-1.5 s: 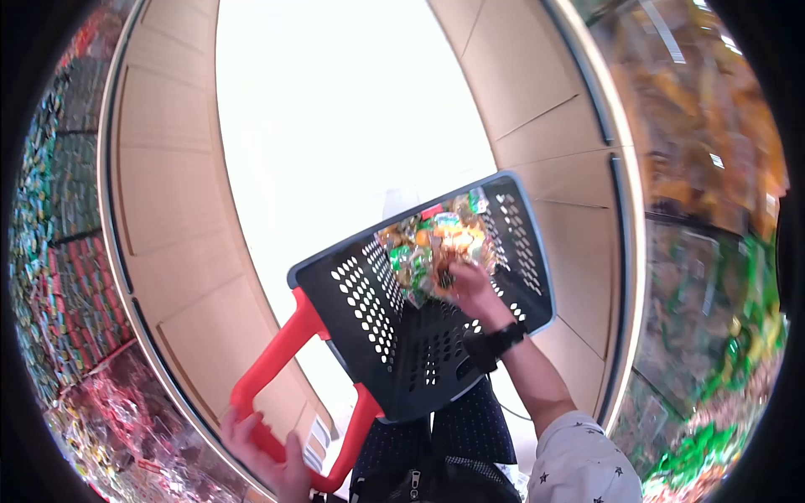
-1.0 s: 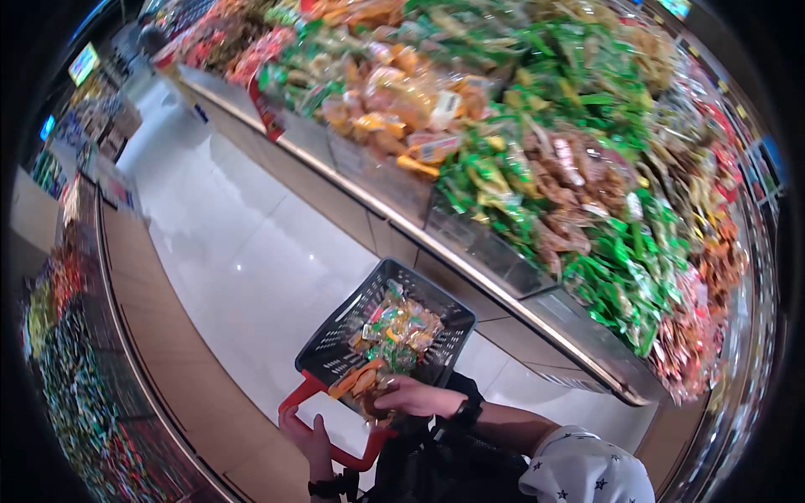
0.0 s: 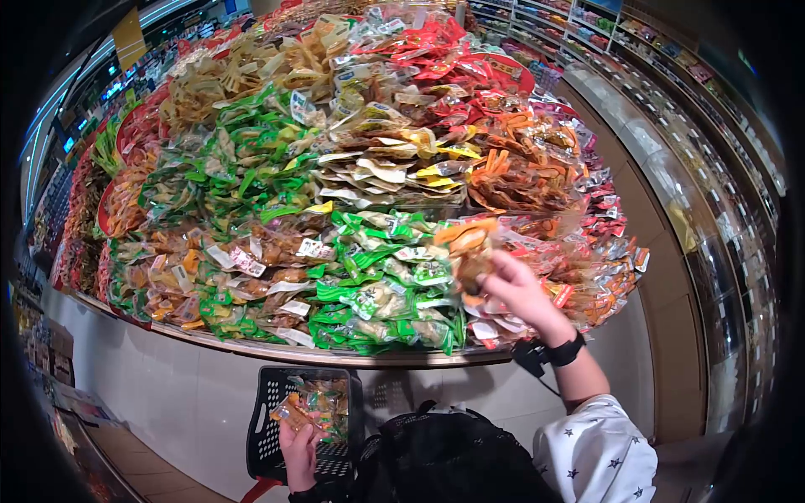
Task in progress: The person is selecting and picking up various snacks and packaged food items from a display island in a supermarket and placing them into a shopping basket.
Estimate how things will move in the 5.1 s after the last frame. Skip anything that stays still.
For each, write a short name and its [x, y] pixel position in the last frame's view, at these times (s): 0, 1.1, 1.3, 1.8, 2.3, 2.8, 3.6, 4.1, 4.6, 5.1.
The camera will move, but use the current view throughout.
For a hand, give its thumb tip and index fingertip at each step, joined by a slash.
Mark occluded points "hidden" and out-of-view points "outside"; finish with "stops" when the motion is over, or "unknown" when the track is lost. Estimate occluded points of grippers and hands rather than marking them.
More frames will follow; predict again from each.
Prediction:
small yellow-orange snack packet: [292, 414] [388, 376] [433, 356] [478, 367] [446, 391] [437, 407] [452, 381] [470, 390] [461, 399] [443, 406]
left hand: [307, 426]/[293, 404] [405, 403]/[384, 359] [440, 396]/[423, 340] [467, 354]/[469, 334] [431, 384]/[431, 363] [423, 406]/[424, 403] [436, 369]/[429, 378] [461, 382]/[455, 390] [452, 392]/[458, 401] [413, 374]/[426, 381]
right hand: [493, 263]/[486, 244] [490, 354]/[478, 341] [443, 394]/[446, 342] [488, 380]/[464, 362] [452, 403]/[443, 412] [436, 412]/[433, 420] [461, 395]/[455, 393] [481, 406]/[469, 405] [476, 413]/[459, 410] [464, 406]/[446, 409]

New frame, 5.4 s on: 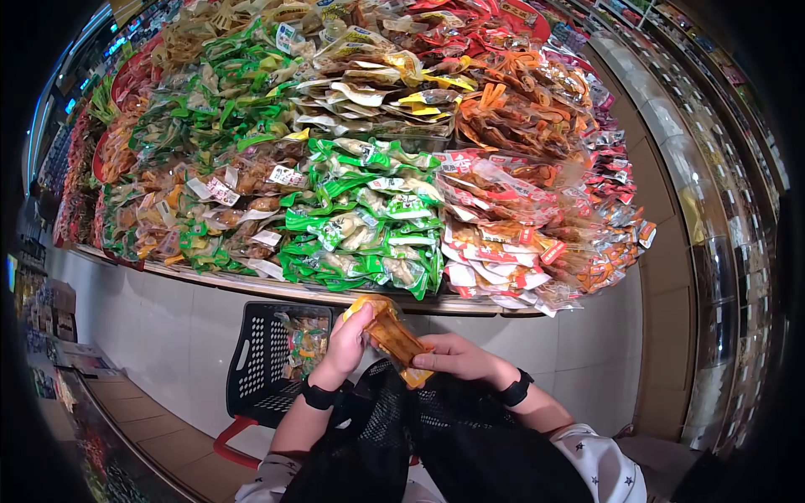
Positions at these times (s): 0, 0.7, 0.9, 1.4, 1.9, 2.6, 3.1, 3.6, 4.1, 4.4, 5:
black shopping basket with red handle: [283, 362] [283, 362] [283, 362] [295, 358] [283, 373] [244, 431] [204, 425] [150, 388] [121, 360] [105, 349] [84, 325]
small yellow-orange snack packet: [392, 340] [390, 352] [393, 351] [392, 361] [367, 390] [311, 449] [267, 470] [198, 430] [153, 399] [134, 383] [103, 348]
left hand: [364, 304]/[384, 301] [341, 355]/[341, 357] [258, 361]/[261, 371] [250, 445]/[247, 450] [265, 456]/[261, 465] [301, 484]/[292, 476] [271, 461]/[265, 462] [203, 426]/[201, 432] [158, 398]/[155, 403] [136, 383]/[135, 387] [106, 351]/[105, 354]
right hand: [418, 359]/[400, 362] [399, 362]/[399, 357] [398, 362]/[411, 358] [384, 373]/[392, 372] [358, 398]/[370, 404] [319, 454]/[321, 442] [268, 470]/[267, 465] [197, 428]/[196, 423] [154, 397]/[151, 396] [135, 380]/[131, 381] [104, 346]/[101, 348]

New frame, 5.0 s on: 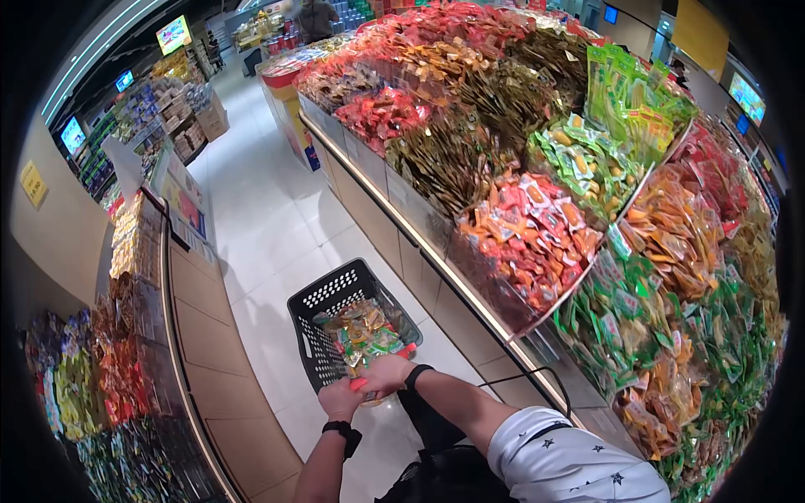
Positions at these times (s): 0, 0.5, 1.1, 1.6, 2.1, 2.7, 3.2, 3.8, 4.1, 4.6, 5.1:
black shopping basket with red handle: [353, 327] [307, 236] [272, 183] [267, 170] [258, 156] [252, 159] [259, 178] [270, 215] stops
small yellow-orange snack packet: [375, 397] [314, 291] [286, 145] [443, 51] hidden hidden hidden hidden hidden hidden hidden
bunch of green and clear snack packets: hidden hidden hidden hidden hidden hidden hidden [288, 234] [288, 239] [281, 227] [270, 205]
green and clear snack packet: hidden hidden hidden hidden hidden hidden hidden hidden hidden [287, 230] [273, 207]
left hand: [360, 389]/[349, 389] [309, 289]/[299, 293] [268, 218]/[262, 221] [257, 204]/[252, 204] [245, 186]/[241, 187] [217, 184]/[216, 182] [228, 159]/[231, 158] [287, 192]/[289, 194] [279, 210]/[282, 210] [276, 213]/[273, 221] [274, 203]/[272, 216]
right hand: [378, 394]/[363, 390] [315, 290]/[315, 286] [288, 149]/[288, 149] [442, 55]/[444, 49] [442, 40]/[442, 28] [293, 137]/[295, 138] [285, 176]/[288, 179] [288, 230]/[288, 230] [295, 240]/[292, 241] [289, 225]/[288, 228] [271, 204]/[271, 213]

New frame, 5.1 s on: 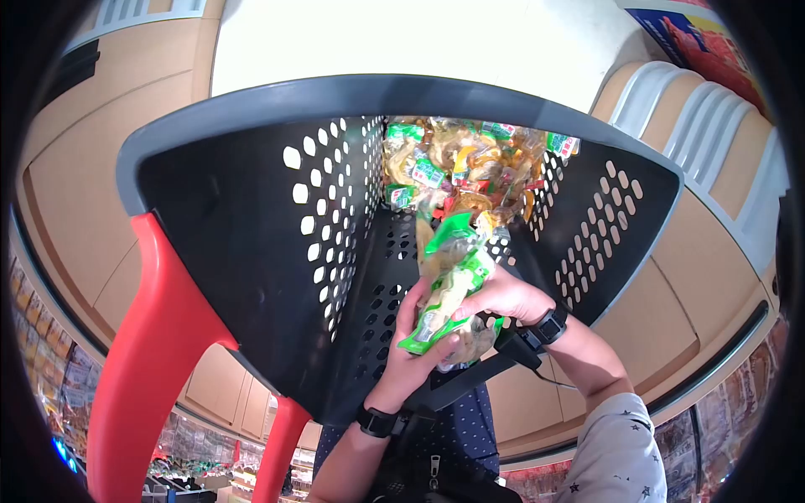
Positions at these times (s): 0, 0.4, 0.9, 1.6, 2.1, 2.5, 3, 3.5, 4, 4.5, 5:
black shopping basket with red handle: [402, 245] [402, 245] [402, 245] [402, 245] [402, 245] [402, 245] [402, 245] [402, 245] [402, 245] [508, 261] [500, 187]
bunch of green and clear snack packets: [450, 279] [510, 358] outside hidden hidden hidden hidden hidden hidden hidden hidden
green and clear snack packet: [447, 308] [525, 378] outside hidden hidden hidden hidden hidden hidden hidden hidden
left hand: [458, 342]/[420, 282] [457, 354]/[468, 333] outside/[503, 470] unknown
right hand: [452, 315]/[429, 263] [519, 393]/[500, 309] outside/[556, 494] unknown

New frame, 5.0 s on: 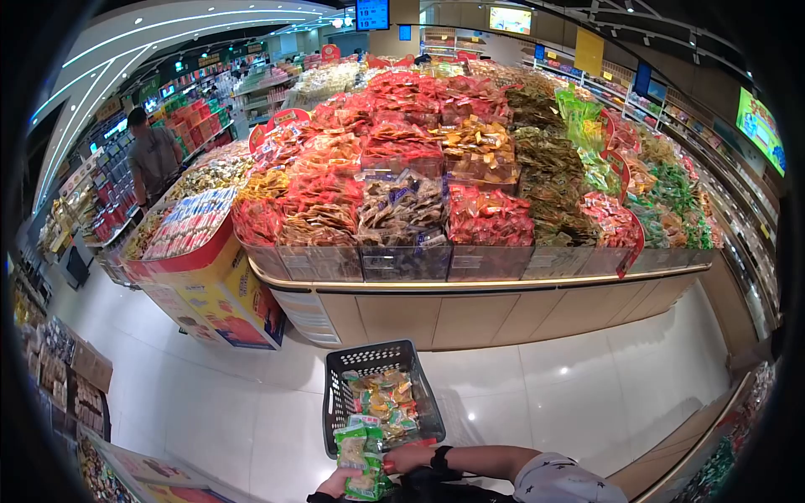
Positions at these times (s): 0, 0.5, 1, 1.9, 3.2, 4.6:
black shopping basket with red handle: [381, 400] [377, 409] [398, 424] [441, 406] [552, 356] [647, 316]
bunch of green and clear snack packets: [360, 460] [328, 457] [325, 449] [375, 398] [545, 331] [661, 290]
green and clear snack packet: [360, 464] [328, 461] [323, 452] [373, 400] [542, 332] [660, 291]
left hand: [360, 468]/[368, 458] [320, 465]/[329, 471] [311, 451]/[325, 450] [364, 401]/[376, 404] [538, 329]/[540, 339] [661, 288]/[661, 295]
right hand: [388, 476]/[388, 470] [346, 483]/[354, 481] [328, 471]/[330, 469] [365, 428]/[369, 429] [531, 353]/[535, 356] [657, 311]/[657, 311]

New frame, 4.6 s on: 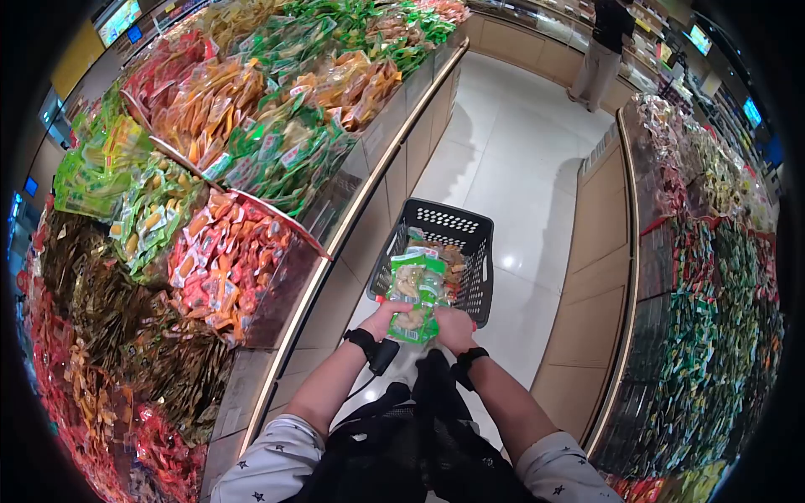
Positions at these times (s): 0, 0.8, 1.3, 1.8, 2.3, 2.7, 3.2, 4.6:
black shopping basket with red handle: [434, 264] [450, 170] [470, 207] stops
bunch of green and clear snack packets: [415, 296] [409, 217] [373, 151] [374, 106] [410, 71] [411, 59] [407, 51] [416, 37]
green and clear snack packet: [415, 299] [409, 219] [371, 147] [374, 105] [407, 69] [409, 57] [414, 31] hidden
left hand: [410, 302]/[422, 297] [413, 230]/[426, 225] [379, 155]/[387, 156] [381, 108]/[387, 112] [421, 73]/[416, 78] [424, 64]/[419, 62] [414, 51]/[407, 52] [430, 39]/[413, 41]
right hand: [437, 319]/[436, 318] [461, 206]/[464, 198] [384, 132]/[385, 124] [384, 101]/[384, 100] [406, 66]/[409, 69] [408, 56]/[408, 60] [419, 33]/[414, 34] outside

